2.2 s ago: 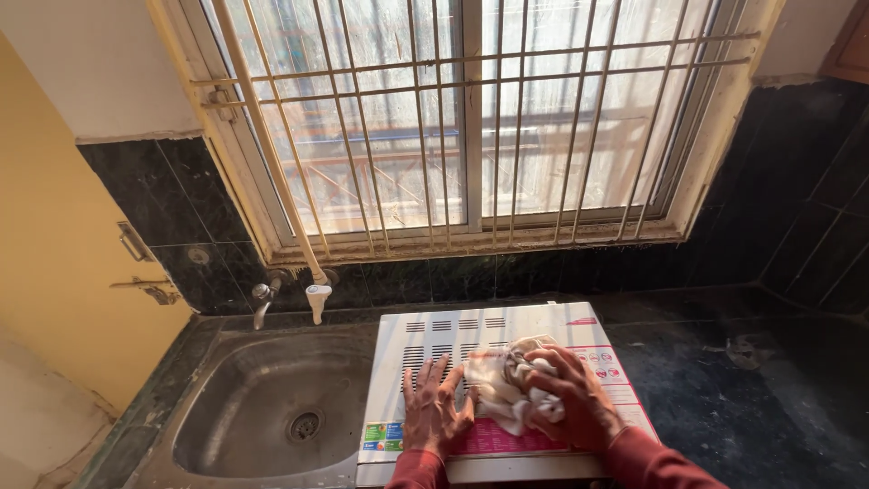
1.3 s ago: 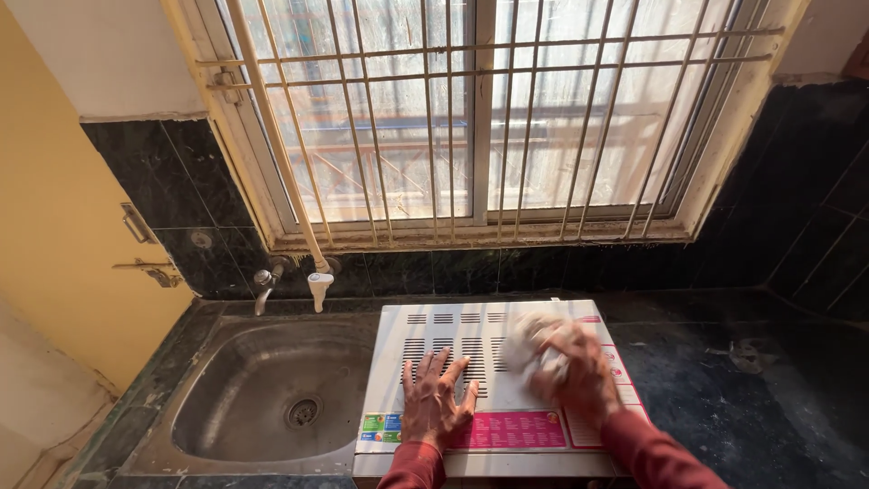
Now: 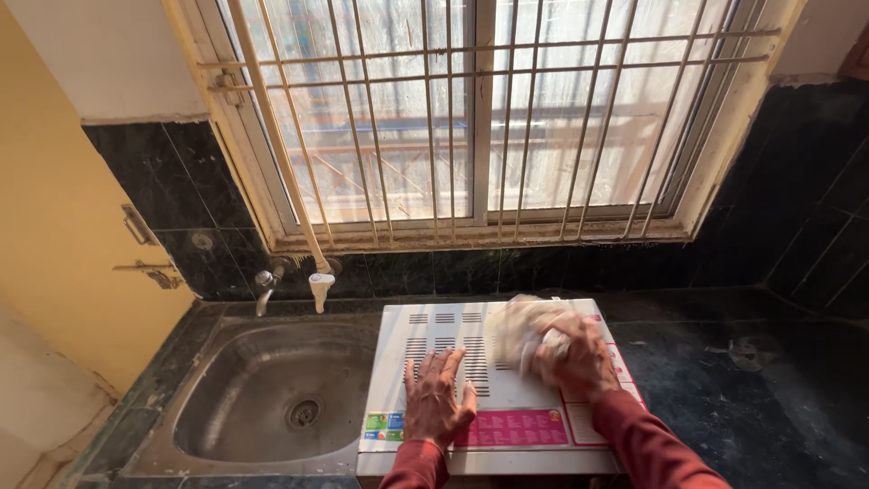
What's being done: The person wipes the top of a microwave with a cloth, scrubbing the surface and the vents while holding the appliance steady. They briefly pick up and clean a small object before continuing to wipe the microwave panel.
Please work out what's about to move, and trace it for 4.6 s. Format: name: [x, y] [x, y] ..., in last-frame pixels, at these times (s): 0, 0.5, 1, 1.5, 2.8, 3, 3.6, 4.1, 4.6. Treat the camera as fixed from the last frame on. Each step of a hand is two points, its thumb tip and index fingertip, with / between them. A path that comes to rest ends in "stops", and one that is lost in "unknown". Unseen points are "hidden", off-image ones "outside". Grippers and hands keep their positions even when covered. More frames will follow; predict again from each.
crumpled white cloth: [527, 336] [480, 371] [490, 370] [469, 350] [426, 340] [461, 372] [400, 339] [411, 339] [451, 353]
left hand: [469, 388]/[456, 349] [488, 417]/[470, 350] [503, 392]/[473, 372] [482, 394]/[478, 347] [443, 383]/[433, 344] [456, 414]/[464, 372] [432, 370]/[414, 338] [436, 371]/[418, 339] [455, 387]/[446, 349]
right hand: [527, 372]/[527, 345] [485, 399]/[481, 335] [566, 388]/[569, 376] stops

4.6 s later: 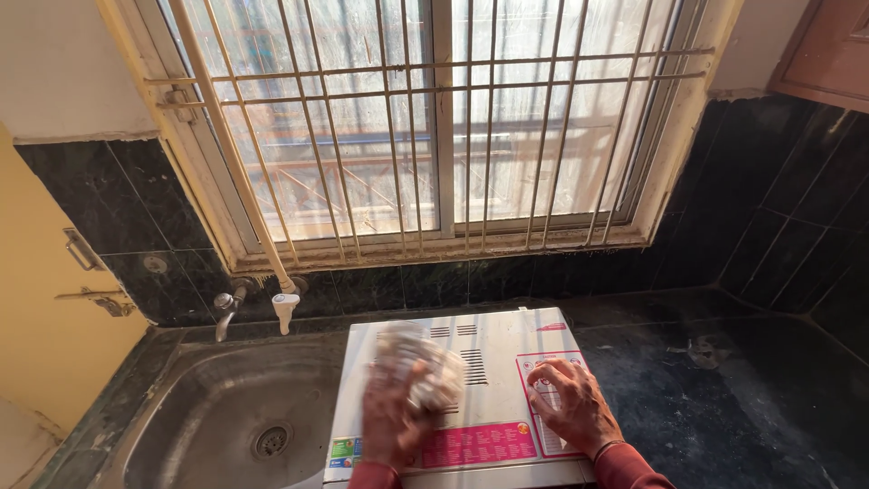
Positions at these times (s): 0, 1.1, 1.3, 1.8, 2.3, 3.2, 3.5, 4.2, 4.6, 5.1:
crumpled white cloth: [418, 367] [451, 392] [439, 397] [526, 357] [521, 353] [542, 335] [476, 431] [541, 344] [530, 361] [530, 365]
left hand: [423, 402]/[413, 364] [450, 422]/[418, 355] [452, 425]/[415, 348] [442, 404]/[431, 374] [432, 398]/[428, 383] stops
right hand: [531, 395]/[531, 381] [470, 430]/[468, 345] [440, 446]/[422, 373] [540, 364]/[542, 342] [536, 378]/[535, 353] [526, 377]/[522, 350] [498, 464]/[500, 422] [533, 366]/[544, 338] [514, 393]/[523, 362] [532, 374]/[537, 345]

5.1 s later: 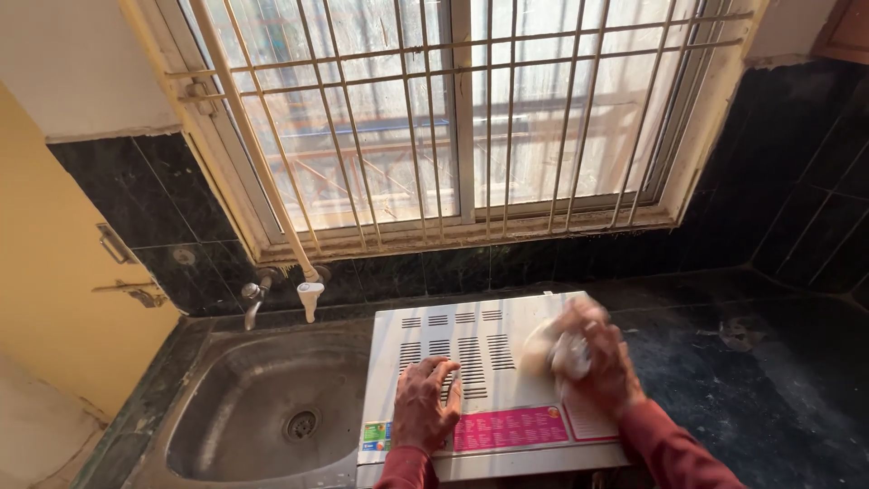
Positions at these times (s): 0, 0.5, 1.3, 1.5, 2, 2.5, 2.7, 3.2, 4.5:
crumpled white cloth: [557, 349] [561, 344] [523, 422] [565, 318] [532, 330] [461, 381] [464, 360] [456, 351] [460, 352]
left hand: [456, 381]/[454, 367] [454, 383]/[453, 368] [442, 381]/[439, 354] [441, 381]/[440, 353] [437, 381]/[437, 353] [479, 416]/[456, 338] [469, 397]/[458, 352] [451, 387]/[446, 348] [464, 371]/[438, 344]
right hand: [558, 358]/[564, 330] [560, 364]/[558, 339] [541, 401]/[527, 377] [551, 402]/[534, 372] [524, 352]/[535, 321] [462, 410]/[452, 337] [501, 397]/[488, 347] [538, 379]/[537, 365] [539, 378]/[539, 364]

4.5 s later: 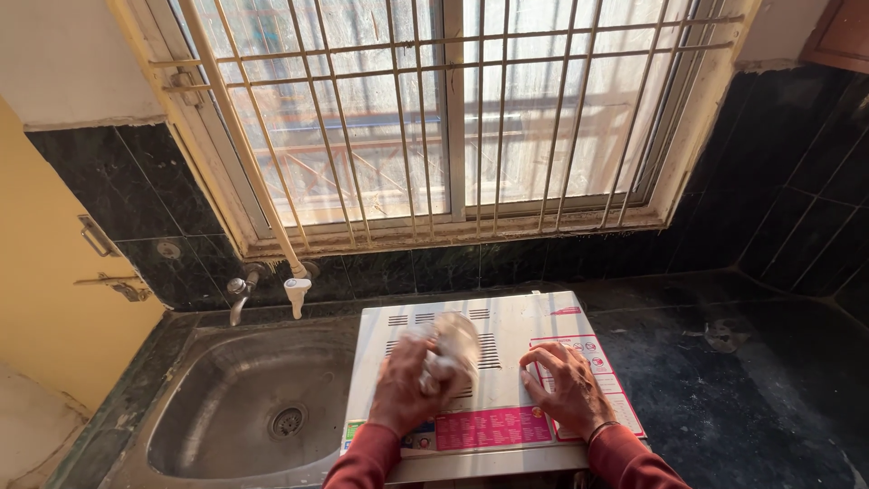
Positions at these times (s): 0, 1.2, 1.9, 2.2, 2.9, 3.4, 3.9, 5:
crumpled white cloth: [445, 350] [438, 346] [385, 326] [400, 324] [525, 354] [544, 326] [543, 333] [492, 376]
left hand: [449, 369]/[423, 342] [442, 364]/[413, 336] [399, 350]/[388, 338] [426, 354]/[401, 334] [475, 368]/[457, 340] [431, 382]/[414, 359] stops
right hand: [524, 377]/[523, 363] [523, 378]/[522, 363] [524, 379]/[525, 367] [525, 377]/[526, 365] [517, 387]/[540, 334] [534, 360]/[542, 327] [536, 367]/[546, 338] [513, 389]/[521, 344]

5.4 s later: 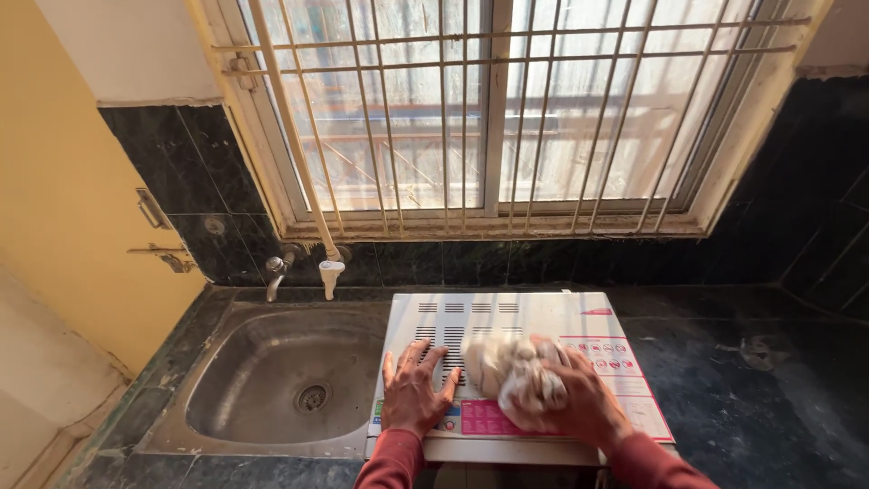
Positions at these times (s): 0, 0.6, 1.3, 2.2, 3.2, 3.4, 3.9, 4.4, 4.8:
crumpled white cloth: [516, 375] [551, 378] [568, 345] [578, 365] [460, 381] [465, 386] [458, 366] [448, 369] [420, 359]
left hand: [457, 370]/[443, 348] [455, 369]/[441, 349] [455, 368]/[442, 347] [454, 367]/[442, 347] [477, 390]/[457, 331] [457, 385]/[464, 337] [473, 376]/[441, 346] [468, 385]/[444, 349] [455, 381]/[419, 343]
right hand: [533, 403]/[542, 365] [571, 414]/[564, 364] [557, 363]/[565, 337] [569, 393]/[576, 360] [449, 404]/[457, 343] [455, 422]/[462, 336] [572, 385]/[570, 371] stops

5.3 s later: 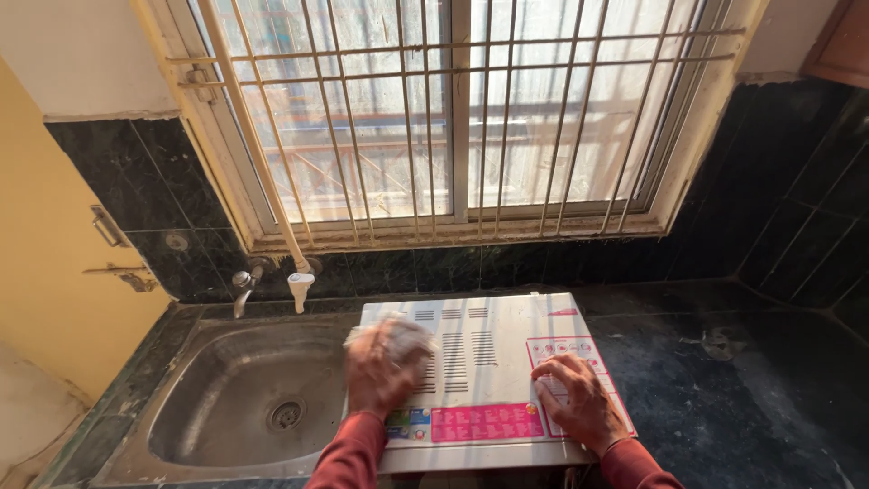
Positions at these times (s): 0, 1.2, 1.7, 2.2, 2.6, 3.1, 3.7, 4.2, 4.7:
crumpled white cloth: [396, 342] [557, 355] [544, 366] [530, 351] [536, 346] [508, 399] [512, 369] [518, 368] [487, 395]
left hand: [422, 358]/[396, 323] [567, 358]/[562, 323] [468, 369]/[459, 347] [450, 379]/[444, 361] [450, 379]/[444, 362] [448, 378]/[443, 362] [446, 379]/[443, 362] [447, 379]/[443, 363] [443, 386]/[442, 362]
right hand: [540, 386]/[537, 376] [530, 391]/[569, 329] [544, 386]/[564, 347] [538, 372]/[548, 326] [545, 374]/[553, 334] [518, 424]/[528, 378] [528, 392]/[518, 365] [520, 393]/[538, 349] [504, 424]/[512, 379]

